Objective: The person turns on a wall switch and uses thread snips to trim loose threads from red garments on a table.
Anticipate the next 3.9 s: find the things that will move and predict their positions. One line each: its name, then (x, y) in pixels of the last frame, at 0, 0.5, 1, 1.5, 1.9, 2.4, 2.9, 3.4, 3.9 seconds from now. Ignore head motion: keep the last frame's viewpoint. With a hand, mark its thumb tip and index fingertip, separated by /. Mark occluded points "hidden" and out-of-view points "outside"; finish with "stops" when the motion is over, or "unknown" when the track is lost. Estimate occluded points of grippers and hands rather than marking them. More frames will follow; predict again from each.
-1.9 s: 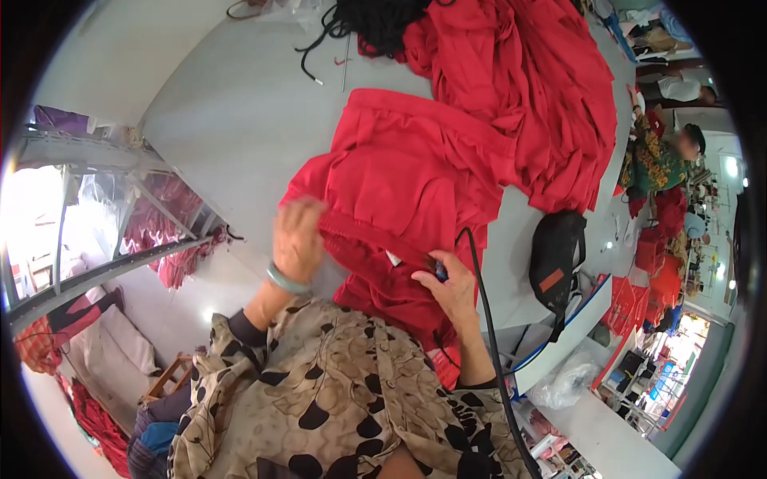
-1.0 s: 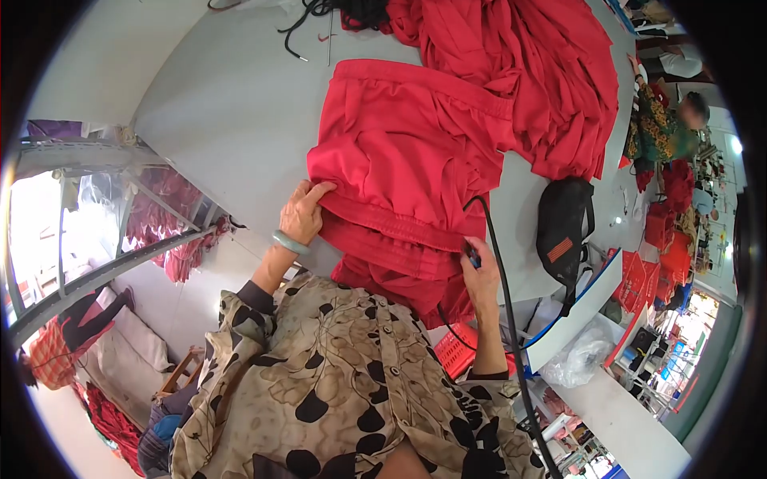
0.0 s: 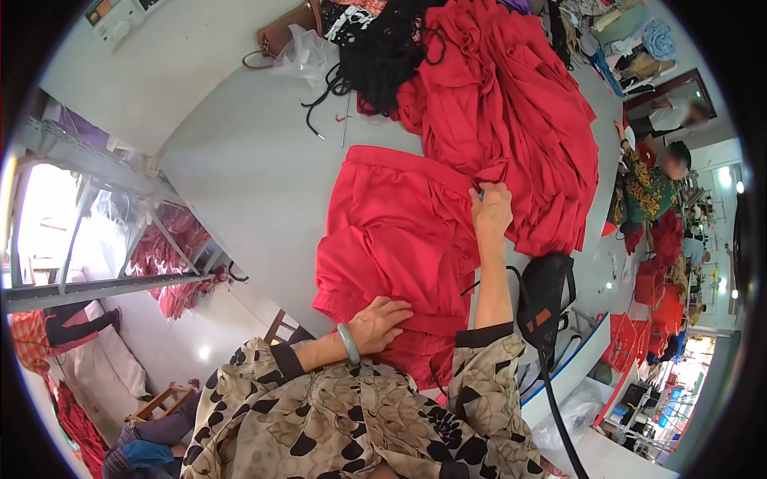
red garment with elastic waistband: (398, 245) (394, 261) (384, 272) (373, 286) (369, 292) (375, 296) (371, 300) (364, 293) (362, 299)
blue thread snips: (479, 193) (448, 207) (414, 222) (421, 306) (428, 311) (429, 312) (431, 314) (375, 313) (387, 349)
left hand: (399, 332)/(411, 314) (380, 292)/(390, 292) (377, 288)/(384, 292) (292, 233)/(305, 227) (302, 291)/(289, 280) (367, 308)/(358, 304) (358, 326)/(354, 326) (359, 327)/(356, 327) (358, 328)/(360, 329)
right hand: (477, 190)/(483, 188) (390, 296)/(396, 279) (404, 222)/(414, 220) (413, 301)/(419, 298) (413, 309)/(417, 306) (410, 311)/(413, 307) (414, 313)/(417, 308) (363, 314)/(368, 301) (368, 346)/(367, 341)

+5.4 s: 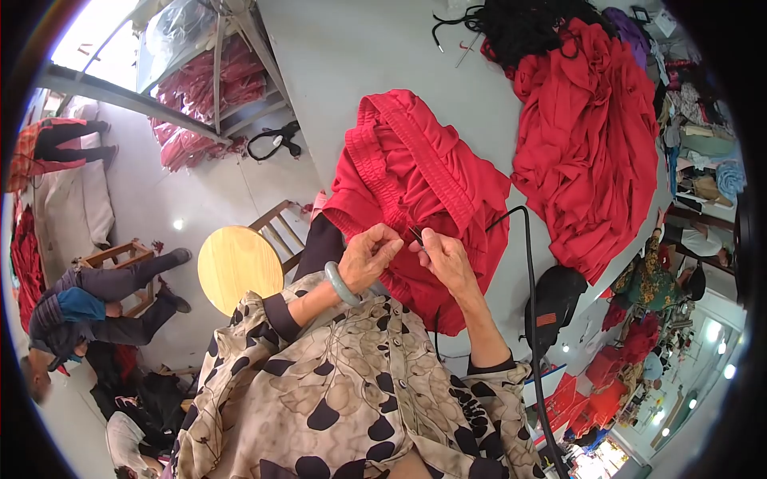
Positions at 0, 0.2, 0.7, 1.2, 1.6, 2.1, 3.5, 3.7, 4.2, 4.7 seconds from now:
blue thread snips: (418, 238) (421, 244) (415, 230) (438, 228) (448, 217) (454, 223) (419, 261) (419, 256) (412, 246) (412, 250)
left hand: (398, 245)/(397, 247) (397, 241)/(396, 244) (397, 245)/(395, 247) (273, 189)/(263, 179) (413, 249)/(396, 236) (398, 246)/(399, 243) (394, 239)/(393, 241) (395, 244)/(393, 245) stops
right hand: (429, 231)/(415, 251) (428, 238)/(417, 258) (421, 229)/(413, 244) (424, 222)/(431, 206) (433, 209)/(433, 214) (439, 216)/(437, 220) (427, 244)/(408, 268) (426, 237)/(408, 262) (417, 243)/(410, 260) (415, 232)/(404, 258)

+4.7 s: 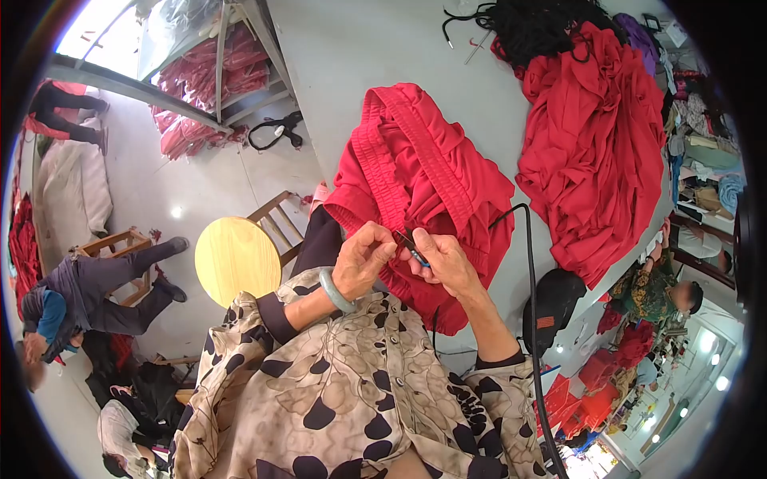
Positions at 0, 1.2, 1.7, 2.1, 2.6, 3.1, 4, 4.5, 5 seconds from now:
red garment with elastic waistband: (419, 194) (422, 196) (426, 198) (424, 196) (425, 196) (424, 197) (433, 192) (433, 207) (437, 199)
blue thread snips: (415, 250) (436, 225) (418, 261) (419, 256) (415, 253) (410, 249) (461, 223) (491, 198) (472, 193)
left hand: (393, 247)/(391, 247) (405, 252)/(398, 255) (401, 255)/(399, 256) (395, 251)/(391, 253) (397, 255)/(395, 256) (396, 257)/(392, 256) (409, 200)/(406, 192) (442, 172)/(442, 168) (436, 171)/(437, 168)
right hand: (418, 232)/(405, 257) (420, 218)/(423, 216) (421, 244)/(409, 268) (424, 236)/(417, 267) (415, 232)/(410, 263) (410, 238)/(408, 262) (467, 211)/(472, 204) (484, 187)/(482, 200) (490, 170)/(456, 184)

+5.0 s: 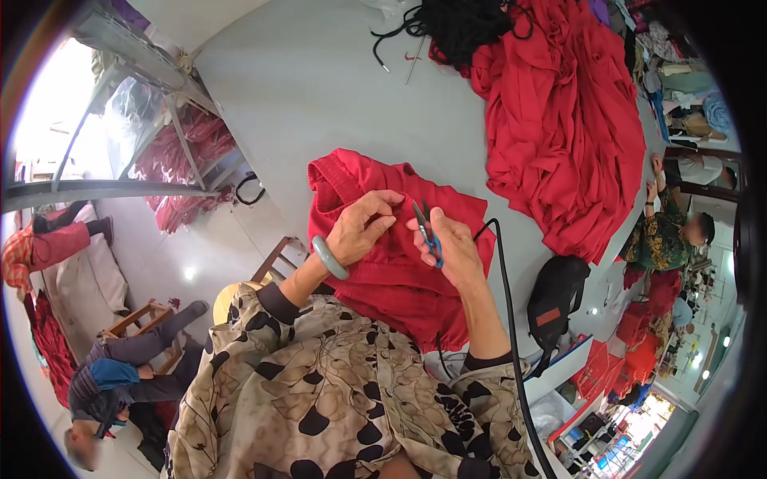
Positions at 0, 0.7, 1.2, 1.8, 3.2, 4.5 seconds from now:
red garment with elastic waistband: (399, 245) (395, 246) (396, 247) (394, 248) (384, 234) (394, 251)
blue thread snips: (428, 234) (425, 234) (424, 239) (424, 236) (418, 238) (449, 227)
left hand: (390, 221)/(390, 218) (395, 231)/(391, 232) (392, 230)/(390, 234) (390, 235)/(389, 240) (396, 246)/(397, 243) (417, 232)/(411, 219)
right hand: (440, 207)/(412, 227) (431, 215)/(417, 240) (428, 219)/(416, 244) (428, 217)/(416, 244) (425, 220)/(412, 245) (435, 224)/(435, 237)

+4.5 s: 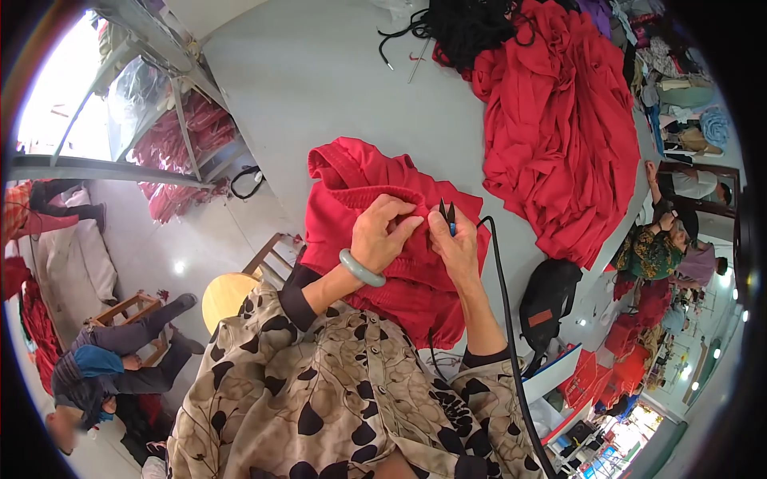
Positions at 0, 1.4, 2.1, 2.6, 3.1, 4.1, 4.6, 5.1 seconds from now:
blue thread snips: (448, 218) (419, 221) (406, 264) (407, 225) (404, 218) (457, 271) (468, 273) (462, 272)
left hand: (416, 222)/(411, 209) (372, 222)/(382, 214) (381, 225)/(389, 226) (377, 207)/(382, 216) (387, 202)/(385, 210) (329, 206)/(320, 183) (329, 211)/(333, 199) (323, 259)/(347, 217)
right hand: (434, 214)/(434, 227) (395, 216)/(395, 199) (396, 262)/(399, 256) (404, 235)/(409, 207) (404, 228)/(408, 204) (443, 267)/(453, 253) (471, 273)/(475, 257) (460, 280)/(464, 257)

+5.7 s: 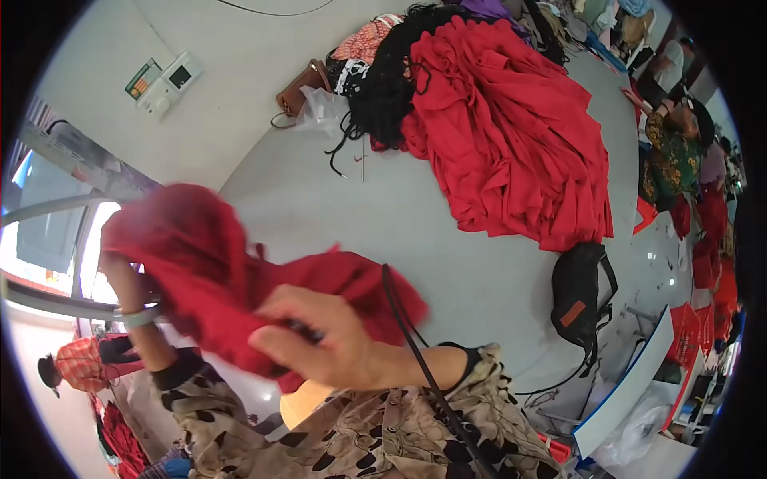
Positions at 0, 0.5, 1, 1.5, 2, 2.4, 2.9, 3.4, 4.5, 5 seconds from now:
red garment with elastic waistband: (240, 287) (207, 166) (296, 176) (303, 184) stops
blue thread snips: (304, 331) (285, 153) (410, 196) (422, 192) stops
black waist bag: (580, 293) (580, 293) (580, 293) (580, 293) (580, 293) (580, 293) (580, 293) (580, 293) (656, 343) (683, 411)
left hand: (124, 238)/(124, 218) (160, 81)/(167, 72) (311, 181)/(304, 171) (340, 194)/(333, 177) (406, 303)/(414, 288) (475, 342)/(478, 327) (522, 389)/(536, 373) (525, 386)/(539, 372) (522, 387)/(534, 372) (508, 386)/(530, 365)
right hand: (260, 339)/(261, 325) (257, 152)/(250, 164) (404, 196)/(418, 192) (381, 214)/(396, 199) (415, 319)/(439, 294) (480, 393)/(493, 377) (583, 406)/(588, 395) (649, 368)/(644, 356) (699, 361)/(701, 347) unknown

